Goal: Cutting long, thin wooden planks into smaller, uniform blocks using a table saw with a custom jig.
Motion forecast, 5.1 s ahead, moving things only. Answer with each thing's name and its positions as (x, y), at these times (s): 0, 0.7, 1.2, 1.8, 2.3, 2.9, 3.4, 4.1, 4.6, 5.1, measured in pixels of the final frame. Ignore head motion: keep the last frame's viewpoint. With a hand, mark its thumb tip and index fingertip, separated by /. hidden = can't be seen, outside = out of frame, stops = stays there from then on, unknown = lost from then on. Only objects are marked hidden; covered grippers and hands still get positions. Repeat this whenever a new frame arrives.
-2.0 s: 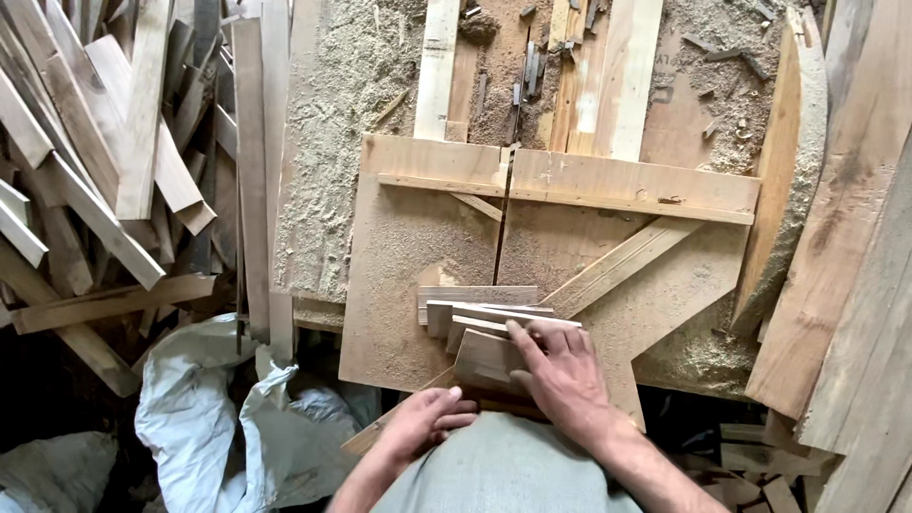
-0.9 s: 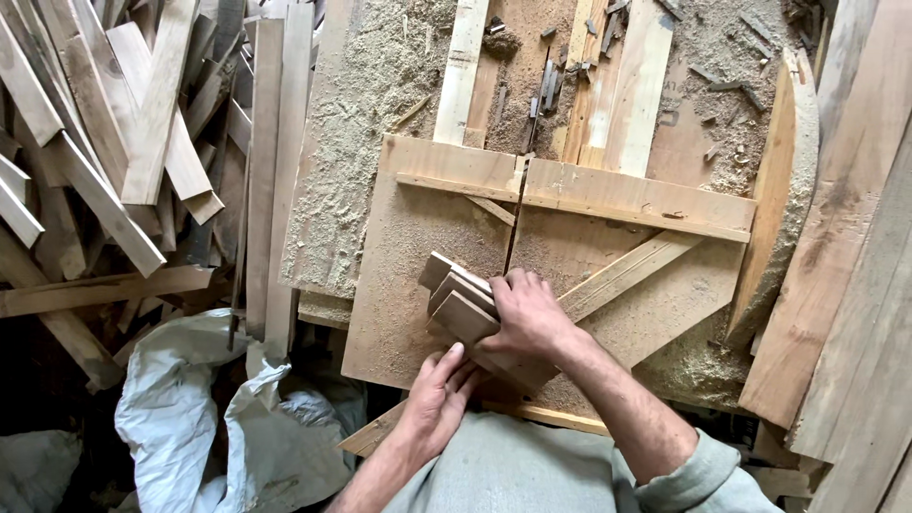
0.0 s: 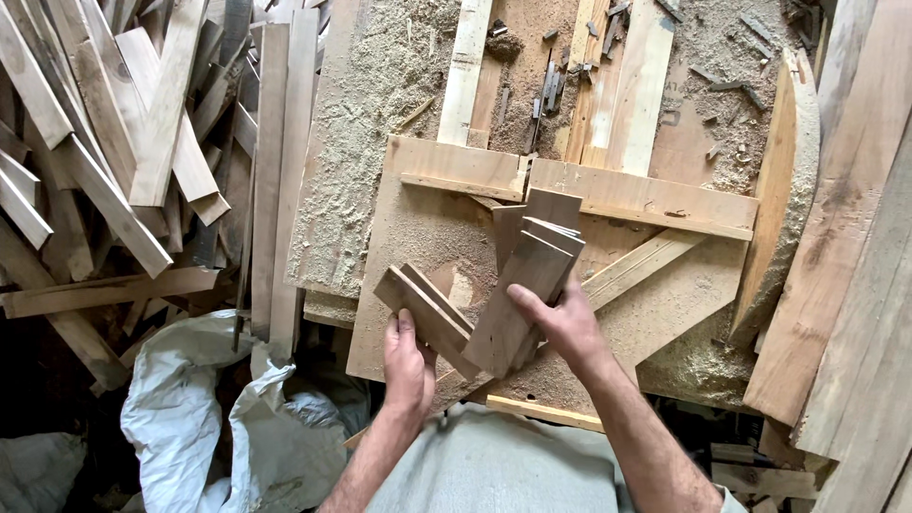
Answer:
stack of short wooden blocks: (506, 296) (439, 316) (449, 340) (294, 381) (218, 400) hidden hidden hidden hidden hidden
grey-brown plank with dark line: (864, 335) (864, 335) (864, 335) (864, 335) (864, 335) (864, 335) (864, 335) outside (382, 225) (274, 135)
left hand: (401, 309)/(411, 307) (454, 325)/(413, 286) (495, 366)/(442, 289) (314, 400)/(275, 377) (218, 405)/(191, 395) (304, 407)/(315, 411) unknown
right hand: (503, 290)/(536, 263) (436, 351)/(453, 260) (449, 376)/(455, 278) (400, 418)/(383, 360) (416, 405)/(411, 375) (427, 399)/(422, 369) (822, 371)/(898, 365) (849, 398)/(874, 374) (640, 311)/(631, 281) (527, 368)/(523, 350)

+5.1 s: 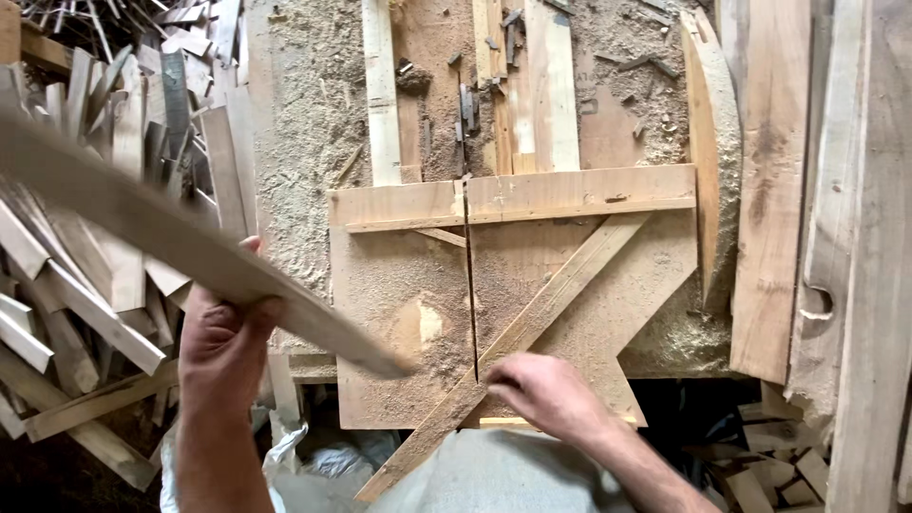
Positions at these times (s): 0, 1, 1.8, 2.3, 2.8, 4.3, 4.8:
wooden crosscut sled jig: (502, 299) (502, 299) (502, 299) (501, 281) (496, 231) (495, 303) (490, 227)
grey-brown plank with dark line: (178, 239) (269, 241) (289, 207) (291, 188) (287, 142) (397, 207) (385, 133)
left hand: (264, 301)/(245, 265) (305, 215)/(290, 229) (414, 239)/(421, 198) (414, 217)/(422, 180) (405, 170)/(420, 132) (408, 247)/(408, 197) (400, 171)/(406, 128)
right hand: (496, 389)/(490, 371) (471, 224)/(480, 204) (469, 231)/(470, 199) (542, 208)/(546, 195) (534, 154)/(539, 145) (518, 230)/(513, 185) (519, 145)/(508, 109)

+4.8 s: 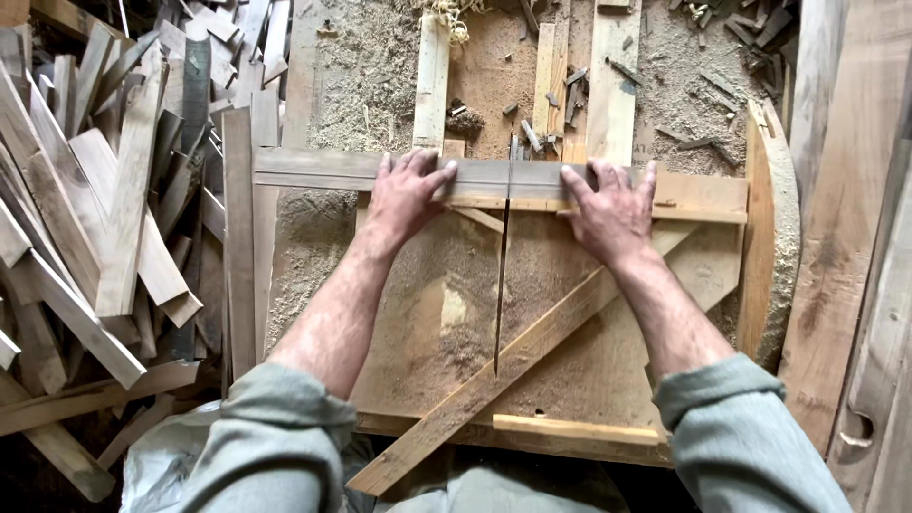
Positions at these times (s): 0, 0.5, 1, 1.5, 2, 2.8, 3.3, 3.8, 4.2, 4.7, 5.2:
wooden crosscut sled jig: (536, 296) (527, 390) (529, 389) (529, 389) (536, 300) (527, 384) (527, 384) (527, 384) (528, 379) (533, 309) (526, 358)
grey-brown plank with dark line: (435, 177) (375, 263) (488, 265) (491, 271) (495, 183) (502, 268) (548, 270) (546, 275) (546, 272) (549, 200) (550, 249)
short wooden block with dark line: hidden (567, 267) (496, 497) stops
left hand: (440, 214)/(455, 172) (435, 300)/(443, 267) (551, 295)/(554, 276) (483, 306)/(493, 259) (438, 217)/(454, 182) (507, 296)/(514, 272) (550, 301)/(558, 277) (452, 324)/(446, 290) (447, 306)/(445, 282) (448, 230)/(447, 216) (447, 259)/(440, 257)
right hand: (570, 208)/(566, 171) (576, 274)/(578, 264) (578, 409)/(580, 396) (566, 300)/(562, 259) (574, 211)/(563, 177) (534, 434)/(539, 417) (563, 317)/(562, 264) (567, 312)/(561, 268) (565, 308)/(562, 262) (578, 226)/(568, 191) (566, 258)/(572, 228)

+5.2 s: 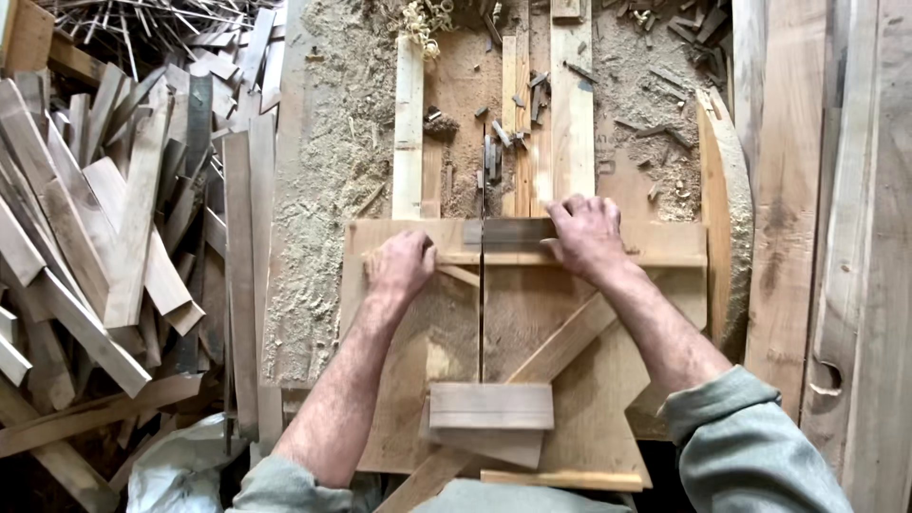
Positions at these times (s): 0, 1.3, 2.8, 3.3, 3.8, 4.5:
wooden crosscut sled jig: (516, 342) (505, 363) stops
grey-brown plank with dark line: (530, 235) (463, 443) hidden hidden hidden hidden
long grey-brown plank: (881, 299) (881, 299) (881, 299) (874, 290) (841, 311) (262, 342)
left hand: (435, 251)/(429, 251) (452, 437)/(456, 429) outside unknown
right hand: (546, 242)/(550, 213) (463, 444)/(463, 405) outside outside outside/(873, 508) (538, 368)/(560, 333)

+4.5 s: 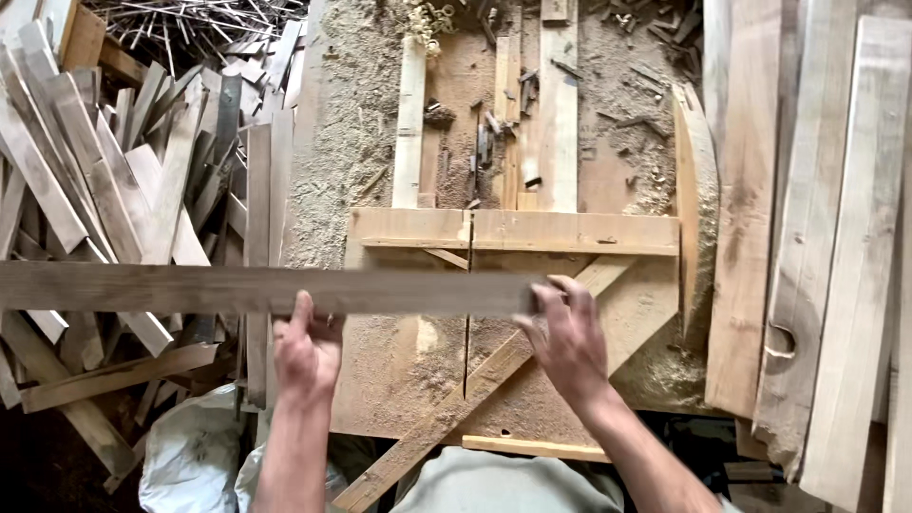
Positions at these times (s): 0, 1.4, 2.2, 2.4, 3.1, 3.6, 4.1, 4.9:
wooden crosscut sled jig: (502, 328) (502, 328) (498, 305) (500, 271) (495, 330) (491, 338) (491, 338) (498, 275)
long grey-brown plank: (271, 289) (244, 209) (247, 180) (256, 152) (247, 213) (271, 220) (346, 226) (342, 165)
left hand: (307, 296)/(298, 280) (325, 238)/(307, 238) (429, 244)/(443, 205) (428, 215)/(442, 178) (429, 262)/(440, 231) (464, 266)/(470, 241) (543, 262)/(541, 252) (421, 214)/(431, 173)
right hand: (513, 317)/(533, 286) (461, 274)/(458, 236) (537, 243)/(538, 233) (534, 213)/(539, 201) (516, 248)/(522, 246) (543, 305)/(547, 300) (569, 293)/(584, 261) (536, 202)/(521, 165)

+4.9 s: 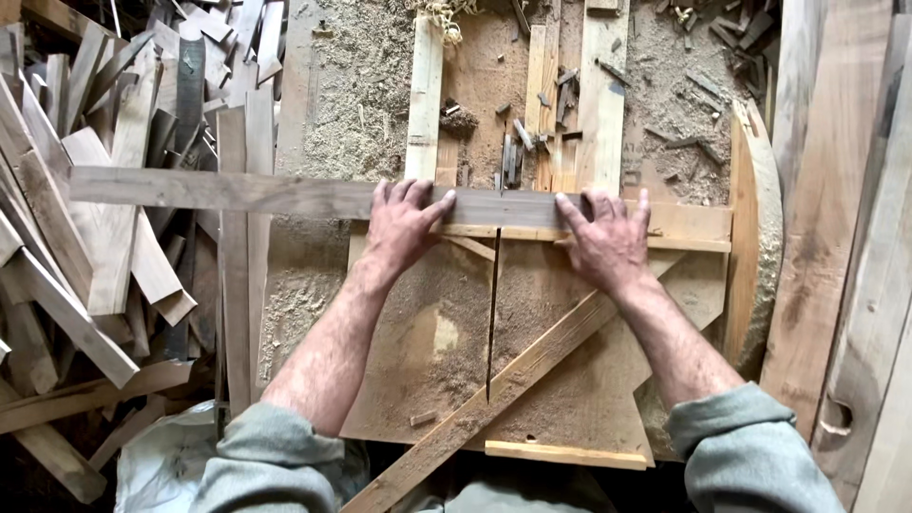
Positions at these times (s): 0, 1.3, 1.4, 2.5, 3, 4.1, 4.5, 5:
wooden crosscut sled jig: (527, 322) (517, 387) (517, 387) (525, 306) (520, 392) (521, 368) (528, 298) (520, 388)
long grey-brown plank: (349, 200) (388, 262) (398, 265) (403, 185) (364, 272) (453, 253) (453, 182) (388, 264)
left hand: (437, 243)/(451, 198) (563, 300)/(564, 278) (571, 297)/(567, 285) (432, 221)/(448, 188) (472, 308)/(481, 284) (431, 284)/(439, 243) (431, 217)/(444, 179) (423, 296)/(438, 261)
right hand: (573, 237)/(560, 195) (596, 364)/(603, 339) (575, 312)/(579, 265) (561, 219)/(556, 185) (526, 412)/(531, 393) (560, 285)/(552, 245) (567, 210)/(557, 175) (564, 270)/(568, 258)

